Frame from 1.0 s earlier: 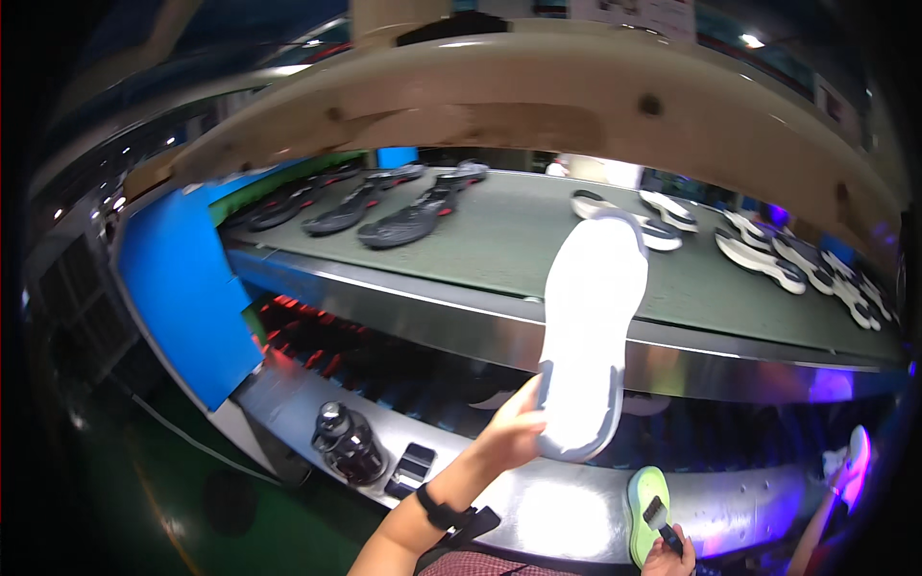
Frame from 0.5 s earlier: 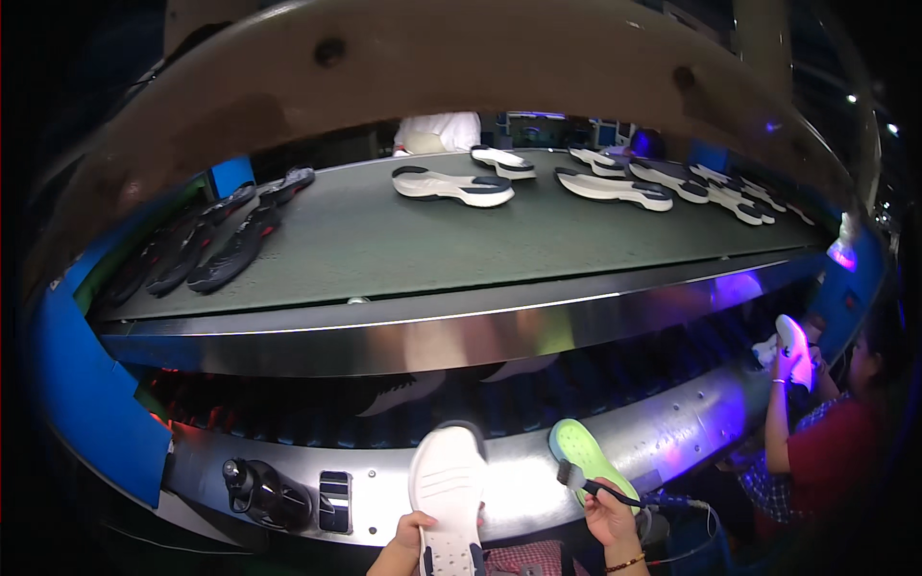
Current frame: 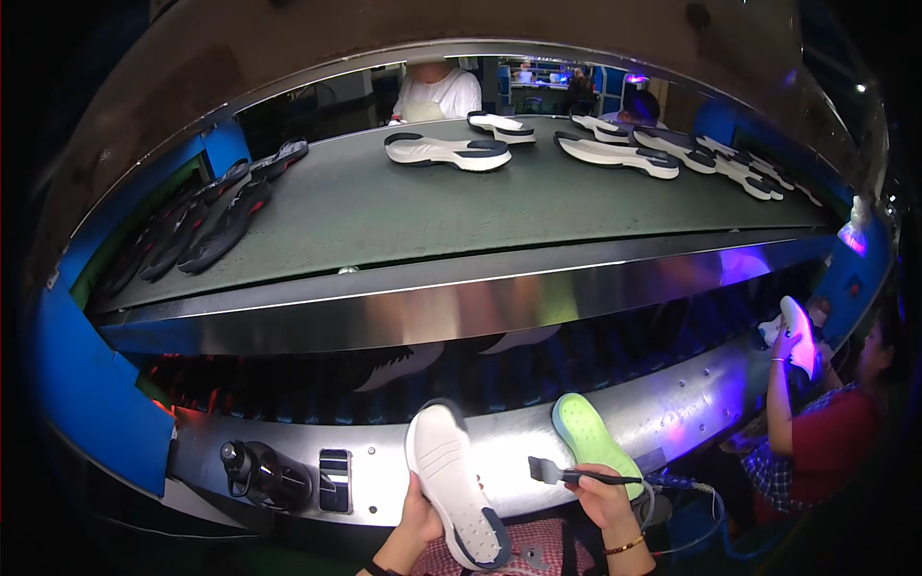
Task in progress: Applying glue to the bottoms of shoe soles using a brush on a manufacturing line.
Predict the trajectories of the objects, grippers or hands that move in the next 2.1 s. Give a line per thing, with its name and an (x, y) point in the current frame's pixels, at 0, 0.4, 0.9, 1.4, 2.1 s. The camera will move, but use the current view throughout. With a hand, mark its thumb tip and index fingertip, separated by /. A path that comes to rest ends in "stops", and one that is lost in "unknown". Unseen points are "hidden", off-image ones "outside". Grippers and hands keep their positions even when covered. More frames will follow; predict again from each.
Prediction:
white shoe sole with navy trim: (455, 485) (490, 485) (489, 481) (477, 459) (487, 474)
black-handled glue brush: (573, 475) (523, 450) (515, 437) (487, 470) (521, 509)
left hand: (412, 469)/(455, 461) (419, 461)/(492, 446) (422, 458)/(489, 440) (427, 449)/(472, 434) (420, 455)/(479, 429)
right hand: (581, 482)/(576, 467) (525, 454)/(517, 440) (515, 442)/(511, 429) (475, 475)/(474, 458) (508, 517)/(499, 501)

